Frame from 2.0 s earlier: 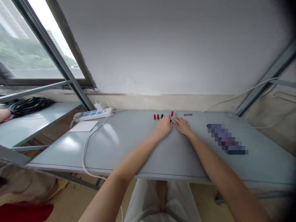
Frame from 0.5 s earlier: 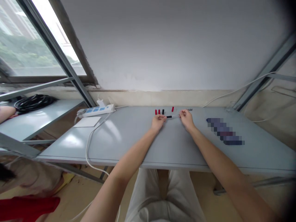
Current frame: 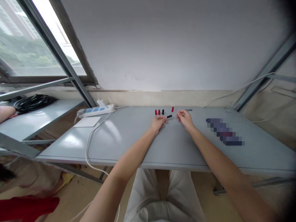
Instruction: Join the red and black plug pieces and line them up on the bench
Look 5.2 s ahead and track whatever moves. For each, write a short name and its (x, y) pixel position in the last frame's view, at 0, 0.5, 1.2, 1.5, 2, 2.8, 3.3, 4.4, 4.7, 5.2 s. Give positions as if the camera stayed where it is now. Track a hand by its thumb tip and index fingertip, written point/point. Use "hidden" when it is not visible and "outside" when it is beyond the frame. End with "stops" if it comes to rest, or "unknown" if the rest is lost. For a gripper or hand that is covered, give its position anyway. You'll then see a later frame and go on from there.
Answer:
red plug piece: (173, 109) (173, 109) (173, 109) (173, 109) (173, 109) (173, 109) (173, 109) (172, 119) (169, 119) (170, 117)
left hand: (167, 117)/(167, 120) (168, 118)/(168, 120) (167, 119)/(168, 117) (166, 123)/(168, 123) (169, 125)/(169, 125) (167, 123)/(168, 125) (168, 123)/(170, 124) (168, 120)/(171, 117) (167, 120)/(170, 119) (167, 117)/(168, 116)
right hand: (176, 111)/(177, 113) (172, 114)/(173, 116) (173, 119)/(170, 118) (176, 118)/(175, 116) (171, 118)/(171, 118) (166, 117)/(166, 116) (176, 114)/(178, 113) (171, 119)/(170, 119) (171, 121)/(170, 121) (176, 120)/(175, 120)

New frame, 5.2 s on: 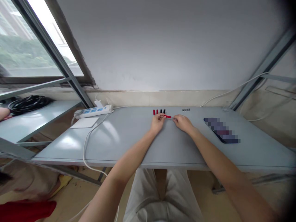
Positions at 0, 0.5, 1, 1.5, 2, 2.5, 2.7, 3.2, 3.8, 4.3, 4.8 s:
left hand: (165, 117)/(166, 116) (168, 120)/(168, 119) (167, 119)/(166, 116) (166, 119)/(167, 119) (168, 121)/(168, 124) (169, 124)/(169, 127) (169, 124)/(169, 127) (169, 124)/(169, 127) (168, 123)/(168, 125) (160, 117)/(162, 120) (161, 116)/(163, 119)
right hand: (174, 120)/(173, 120) (172, 120)/(171, 119) (171, 121)/(170, 120) (168, 116)/(168, 116) (167, 117)/(168, 115) (172, 120)/(171, 119) (172, 121)/(171, 120) (172, 122)/(171, 120) (172, 122)/(171, 119) (168, 122)/(167, 118) (166, 120)/(166, 116)

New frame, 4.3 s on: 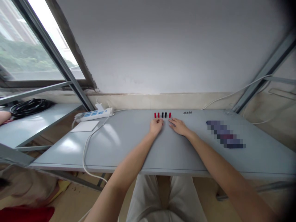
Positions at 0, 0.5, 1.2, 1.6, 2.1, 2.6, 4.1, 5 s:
red plug piece: (170, 115) (170, 115) (172, 117) (170, 119) (165, 120) (168, 123) (174, 112) (173, 112)
left hand: (162, 120)/(163, 123) (163, 120)/(164, 122) (168, 119)/(166, 117) (167, 118)/(167, 121) (162, 117)/(163, 121) (167, 120)/(167, 123) (170, 126)/(170, 129) (171, 127)/(171, 129)
right hand: (169, 125)/(168, 121) (168, 123)/(168, 119) (175, 114)/(176, 117) (172, 116)/(173, 119) (170, 124)/(168, 123) (169, 122)/(169, 121) (173, 114)/(174, 114) (174, 115)/(175, 115)

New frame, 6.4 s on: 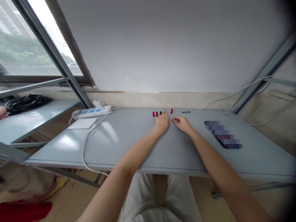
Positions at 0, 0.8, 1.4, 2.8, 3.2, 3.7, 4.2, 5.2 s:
black plug piece: (164, 113) (167, 118) (165, 118) (173, 118) (175, 114) (173, 112) stops
left hand: (166, 118)/(166, 112) (164, 117)/(165, 116) (161, 116)/(162, 117) (167, 121)/(168, 119) (168, 125)/(171, 125) (169, 127)/(172, 126) stops
right hand: (172, 121)/(171, 122) (170, 116)/(171, 122) (169, 120)/(168, 119) (171, 121)/(173, 121) (173, 116)/(174, 117) (172, 115)/(174, 116) (172, 114)/(173, 116) (175, 116)/(175, 115)

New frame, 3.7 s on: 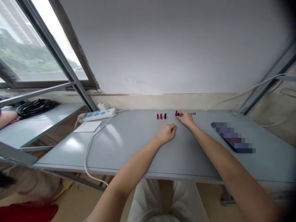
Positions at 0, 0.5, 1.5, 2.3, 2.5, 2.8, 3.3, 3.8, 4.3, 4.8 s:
black plug piece: (165, 116) (165, 116) (165, 116) (165, 116) (165, 116) (168, 117) (173, 120) stops
left hand: (174, 129)/(177, 129) (175, 129)/(177, 130) (176, 129)/(178, 130) (169, 124)/(163, 110) (169, 122)/(164, 110) (166, 119)/(168, 116) (171, 121)/(171, 118) (170, 121)/(170, 119) stops
right hand: (177, 117)/(178, 117) (177, 116)/(178, 117) (179, 117)/(180, 117) (177, 123)/(179, 127) (177, 123)/(179, 126) (177, 124)/(178, 127) (175, 117)/(175, 123) (174, 119)/(175, 123) (175, 119)/(174, 121) (175, 122)/(174, 121)

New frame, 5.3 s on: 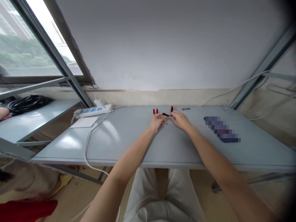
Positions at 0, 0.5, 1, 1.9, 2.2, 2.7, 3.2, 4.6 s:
black plug piece: (166, 115) (164, 114) (166, 117) (172, 112) (171, 112) (172, 113) (172, 112) hidden
red plug piece: (157, 111) (157, 111) (157, 111) (157, 111) (157, 111) (157, 111) (157, 111) (166, 112)
left hand: (167, 117)/(167, 116) (165, 115)/(164, 116) (167, 117)/(166, 117) (173, 113)/(173, 112) (172, 114)/(172, 113) (173, 114)/(171, 114) (163, 119)/(160, 109) (162, 112)/(163, 110)
right hand: (170, 118)/(169, 117) (170, 118)/(170, 117) (177, 115)/(176, 115) (175, 114)/(175, 114) (174, 114)/(175, 114) (174, 114)/(175, 114) (175, 114)/(175, 114) (169, 111)/(169, 113)

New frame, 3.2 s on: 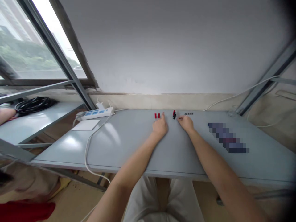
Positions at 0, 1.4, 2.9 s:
red plug piece: (159, 115) (168, 117) (165, 118)
left hand: (165, 124)/(162, 114) (164, 117)/(165, 115) (166, 116)/(166, 118)
right hand: (177, 119)/(178, 119) (171, 116)/(171, 118) (169, 124)/(168, 123)

